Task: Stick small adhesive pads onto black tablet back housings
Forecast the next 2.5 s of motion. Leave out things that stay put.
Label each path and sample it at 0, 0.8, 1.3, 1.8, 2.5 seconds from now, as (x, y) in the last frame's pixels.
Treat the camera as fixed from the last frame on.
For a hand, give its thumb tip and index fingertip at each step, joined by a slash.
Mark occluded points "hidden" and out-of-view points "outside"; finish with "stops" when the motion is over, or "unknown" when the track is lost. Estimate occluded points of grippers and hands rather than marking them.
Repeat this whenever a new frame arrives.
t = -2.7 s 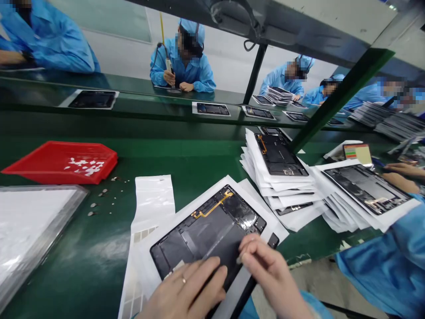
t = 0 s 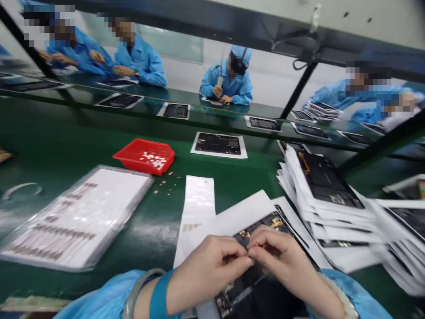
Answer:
black tablet back housing on white sheet: (259, 270) (257, 269) (261, 267) (256, 262) (302, 236)
left hand: (248, 259)/(242, 278) (256, 297)/(268, 295) (244, 304)/(258, 302) outside (253, 288)/(264, 287)
right hand: (247, 248)/(249, 257) (305, 281)/(308, 295) (326, 255)/(320, 256) (313, 254)/(308, 247) (341, 189)/(331, 192)

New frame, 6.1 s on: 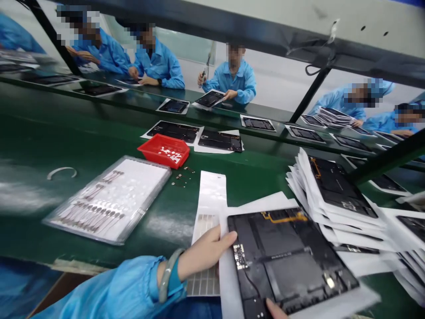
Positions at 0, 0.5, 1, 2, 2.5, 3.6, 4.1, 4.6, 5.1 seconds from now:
black tablet back housing on white sheet: (289, 259) (272, 255) stops
white backing strip of adhesive pads: (209, 226) (207, 235) (204, 223) (208, 223) (210, 212) stops
left hand: (238, 233)/(238, 249) (214, 223)/(221, 207) (210, 199)/(212, 199) (226, 209)/(218, 210) (227, 257)/(234, 254) (229, 266)/(235, 264) (228, 263)/(236, 257) (230, 267)/(238, 256) (236, 274)/(239, 257)

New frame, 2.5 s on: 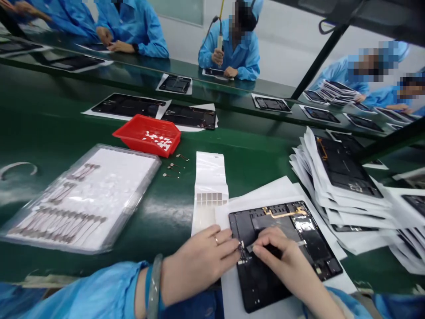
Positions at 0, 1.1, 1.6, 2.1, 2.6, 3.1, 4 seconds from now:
left hand: (234, 255)/(240, 251) (237, 265)/(242, 260) (234, 260)/(243, 252) (236, 263)/(244, 250) (243, 270)/(246, 252) (242, 265)/(244, 247) (243, 266)/(245, 249)
right hand: (255, 241)/(256, 250) (249, 246)/(251, 259) (250, 245)/(250, 257) (275, 238)/(275, 232) (269, 234)/(265, 236) stops

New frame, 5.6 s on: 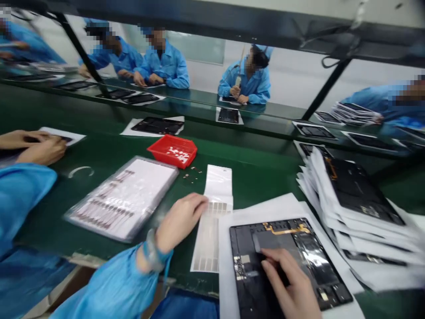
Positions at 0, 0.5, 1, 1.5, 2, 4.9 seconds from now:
black tablet back housing on white sheet: (286, 266) (286, 266) (276, 268) (285, 269) (280, 266) (196, 136)
left hand: (206, 207)/(208, 209) (283, 296)/(268, 283) (269, 273)/(273, 276) (251, 258)/(255, 248) (235, 222)/(238, 224) (242, 232)/(248, 221)
right hand: (266, 265)/(261, 254) (297, 297)/(291, 306) (323, 292)/(324, 304) (354, 279)/(362, 296) (359, 289)/(356, 300) unknown

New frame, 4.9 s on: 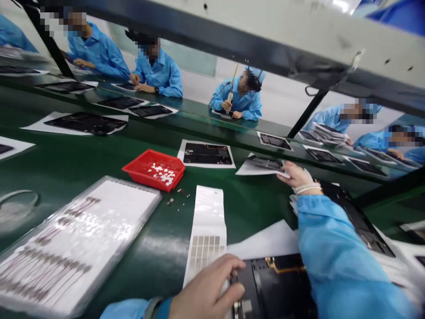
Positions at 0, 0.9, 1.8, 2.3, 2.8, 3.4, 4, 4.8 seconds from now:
black tablet back housing on white sheet: (279, 288) hidden hidden outside stops
white backing strip of adhesive pads: (207, 237) (205, 263) (205, 266) (207, 249) stops
small grey adhesive pad: hidden hidden (227, 246) outside stops
left hand: (241, 288)/(247, 270) (211, 246)/(214, 233) (222, 251)/(220, 236) outside outside outside outside outside

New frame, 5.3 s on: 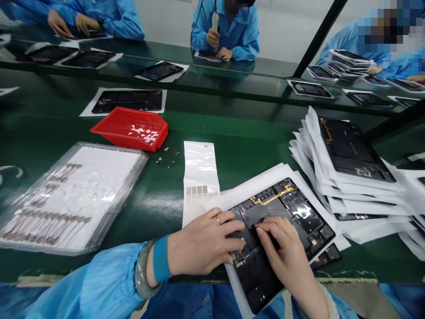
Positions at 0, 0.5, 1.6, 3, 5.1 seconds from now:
black tablet back housing on white sheet: (278, 239) (278, 239) (278, 239) (271, 240) (218, 109)
left hand: (234, 257)/(240, 247) (236, 259)/(234, 236) (151, 169)/(158, 162) (251, 246)/(256, 245) (151, 170)/(163, 168)

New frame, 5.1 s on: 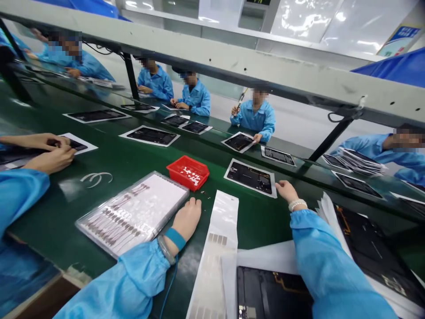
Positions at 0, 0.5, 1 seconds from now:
black tablet back housing on white sheet: (276, 295) (276, 295) outside
left hand: (192, 207)/(199, 208) outside/(266, 313) outside
right hand: (273, 177)/(272, 179) outside outside

